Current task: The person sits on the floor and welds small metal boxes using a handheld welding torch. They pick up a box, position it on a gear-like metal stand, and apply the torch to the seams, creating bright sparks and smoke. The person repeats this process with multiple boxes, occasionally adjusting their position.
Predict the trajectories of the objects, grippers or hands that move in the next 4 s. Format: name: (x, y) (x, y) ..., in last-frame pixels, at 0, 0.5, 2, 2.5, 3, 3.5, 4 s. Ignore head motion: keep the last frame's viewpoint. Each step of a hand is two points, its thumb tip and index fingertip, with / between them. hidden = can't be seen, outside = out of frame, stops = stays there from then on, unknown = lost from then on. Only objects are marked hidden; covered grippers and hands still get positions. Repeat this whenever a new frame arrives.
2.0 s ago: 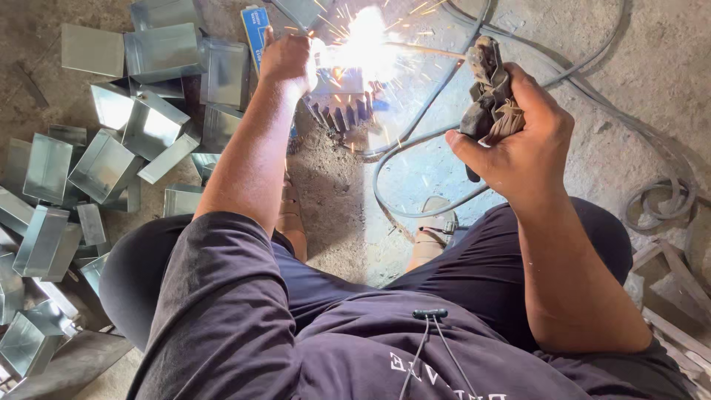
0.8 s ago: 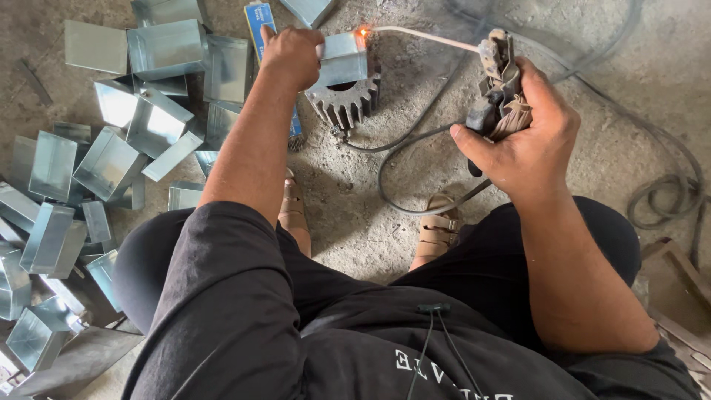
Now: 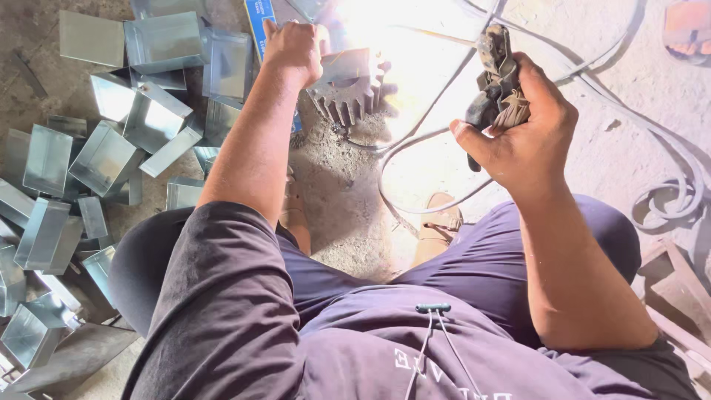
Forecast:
welding electrode holder with rod: (495, 87) (518, 84) (528, 100) (514, 87) (495, 92) stops
small sheet-metal box: (345, 62) (343, 58) (309, 56) (329, 59) (331, 62) stops
left hand: (313, 60)/(318, 50) (313, 67)/(320, 44) (289, 59)/(283, 66) (293, 63)/(311, 29) (304, 73)/(290, 46) (308, 73)/(295, 45) (306, 65)/(296, 40)
right hand: (458, 121)/(491, 71) (469, 109)/(519, 60) (481, 125)/(531, 74) (465, 122)/(515, 66) (459, 129)/(490, 74) (451, 130)/(488, 63) (460, 131)/(486, 92)

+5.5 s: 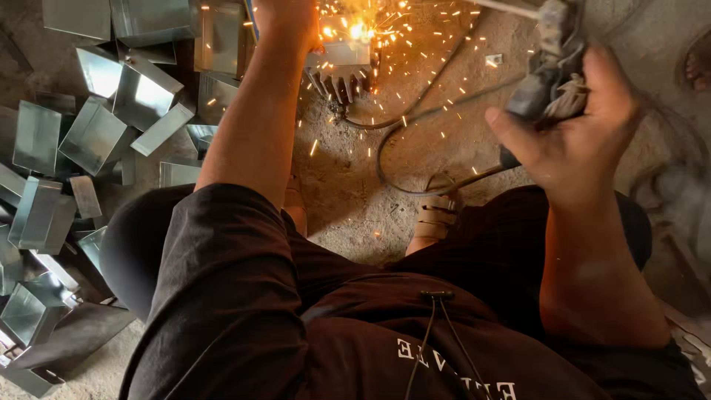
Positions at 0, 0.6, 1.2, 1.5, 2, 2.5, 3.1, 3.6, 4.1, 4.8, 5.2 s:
welding electrode holder with rod: (548, 69) (550, 66) (526, 72) (524, 72) (559, 61) (556, 61) (542, 55) (531, 62) (531, 59) (533, 62) (571, 56)
small sheet-metal box: (342, 47) (343, 40) (343, 42) (343, 41) (341, 36) (340, 27) (339, 15) (346, 37) stops
right hand: (494, 107)/(538, 57) (497, 107)/(542, 53) (480, 115)/(524, 51) (478, 111)/(520, 52) (502, 102)/(551, 44) (498, 99)/(557, 29) (492, 91)/(540, 40) (483, 98)/(531, 31) (486, 101)/(531, 33) (487, 104)/(524, 59) (513, 79)/(565, 25)

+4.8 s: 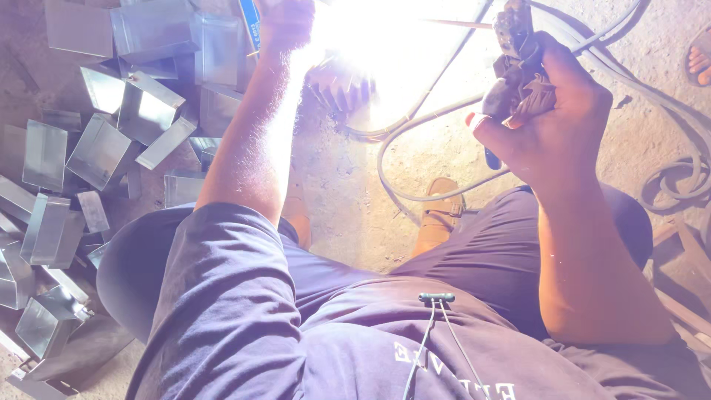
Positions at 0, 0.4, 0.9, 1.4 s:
welding electrode holder with rod: (512, 71) (548, 63) (569, 40) (608, 43)
small sheet-metal box: (342, 51) (341, 49) (334, 50) outside
left hand: (304, 29)/(310, 22) (303, 44)/(314, 31) (302, 40)/(314, 22) (277, 14)/outside
right hand: (471, 113)/(504, 69) (494, 88)/(540, 35) (512, 70)/(562, 45) (548, 63)/(595, 47)

